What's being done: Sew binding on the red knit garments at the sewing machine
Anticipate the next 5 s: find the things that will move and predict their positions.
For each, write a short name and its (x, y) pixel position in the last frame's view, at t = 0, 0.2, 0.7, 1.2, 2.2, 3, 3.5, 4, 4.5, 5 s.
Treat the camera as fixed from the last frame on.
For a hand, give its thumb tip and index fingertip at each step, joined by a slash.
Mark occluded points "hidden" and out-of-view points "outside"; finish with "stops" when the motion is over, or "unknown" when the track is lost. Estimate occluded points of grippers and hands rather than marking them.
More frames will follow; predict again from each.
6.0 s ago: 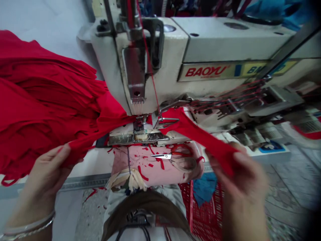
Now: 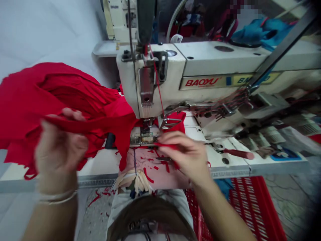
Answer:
red knit garment: (123, 124) (124, 119) (122, 118) (124, 117) (124, 117) (126, 122) (120, 116) (124, 118) (123, 116) (124, 115)
left hand: (72, 125)/(93, 107) (139, 140)/(146, 135) (138, 145)/(144, 136) (137, 145)/(144, 135) (136, 138)/(144, 132) (123, 144)/(115, 140) (67, 136)/(77, 132) (142, 139)/(147, 136) (140, 145)/(145, 135) (139, 143)/(144, 132)
right hand: (172, 144)/(162, 142) (152, 146)/(147, 139) (151, 147)/(146, 136) (151, 145)/(147, 135) (152, 138)/(146, 132) (179, 150)/(180, 148) (154, 147)/(147, 145) (159, 146)/(152, 140) (151, 145)/(147, 138) (149, 141)/(146, 134)

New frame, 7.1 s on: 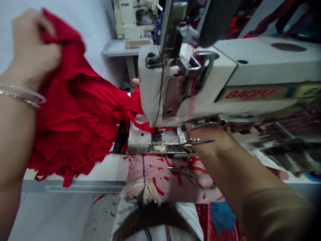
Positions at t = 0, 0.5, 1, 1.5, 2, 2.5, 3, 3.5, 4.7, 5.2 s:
red knit garment: (70, 67) (100, 93) (135, 124) (138, 129) (139, 139) (137, 122) (137, 123) (137, 122) (137, 125) (138, 121)

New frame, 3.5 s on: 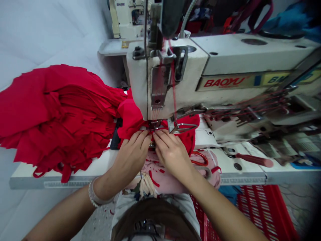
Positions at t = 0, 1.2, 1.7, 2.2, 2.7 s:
left hand: (145, 144)/(150, 136) (103, 145)/(104, 145) (148, 141)/(153, 138) (145, 147)/(151, 137) (146, 146)/(152, 136)
right hand: (157, 143)/(153, 134) (222, 151)/(220, 150) (170, 141)/(168, 139) (161, 145)/(156, 137) (159, 147)/(153, 138)

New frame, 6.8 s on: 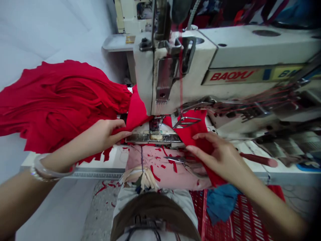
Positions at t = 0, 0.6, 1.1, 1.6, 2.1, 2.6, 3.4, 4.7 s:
red knit garment: (137, 114) (135, 122) (137, 121) (137, 116) (137, 115) (136, 117) (136, 115) (132, 108)
left hand: (131, 131)/(124, 135) (106, 142)/(112, 140) (61, 102)/(86, 93) (147, 142)/(153, 132) (148, 142)/(155, 131) (147, 141)/(153, 131) (146, 137)/(154, 130) (91, 111)/(92, 111)
right hand: (189, 144)/(192, 138) (197, 151)/(205, 157) (260, 156)/(238, 153) (164, 142)/(160, 134) (161, 143)/(157, 133) (160, 137)/(155, 130) (161, 135)/(155, 130) (167, 143)/(161, 138)

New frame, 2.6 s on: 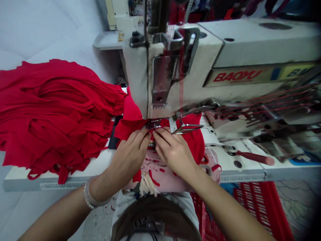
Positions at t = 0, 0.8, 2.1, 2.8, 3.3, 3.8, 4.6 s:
red knit garment: (131, 120) (131, 119) (127, 112) (130, 114) stops
left hand: (144, 146)/(150, 135) (143, 142)/(151, 134) (78, 118)/(79, 117) (144, 148)/(151, 138) (146, 149)/(152, 138) (145, 147)/(152, 137) (144, 141)/(151, 133)
right hand: (158, 142)/(152, 133) (159, 139)/(152, 134) (165, 148)/(158, 143) (162, 145)/(156, 138) (158, 149)/(153, 139) (159, 148)/(153, 138) (157, 138)/(151, 134)

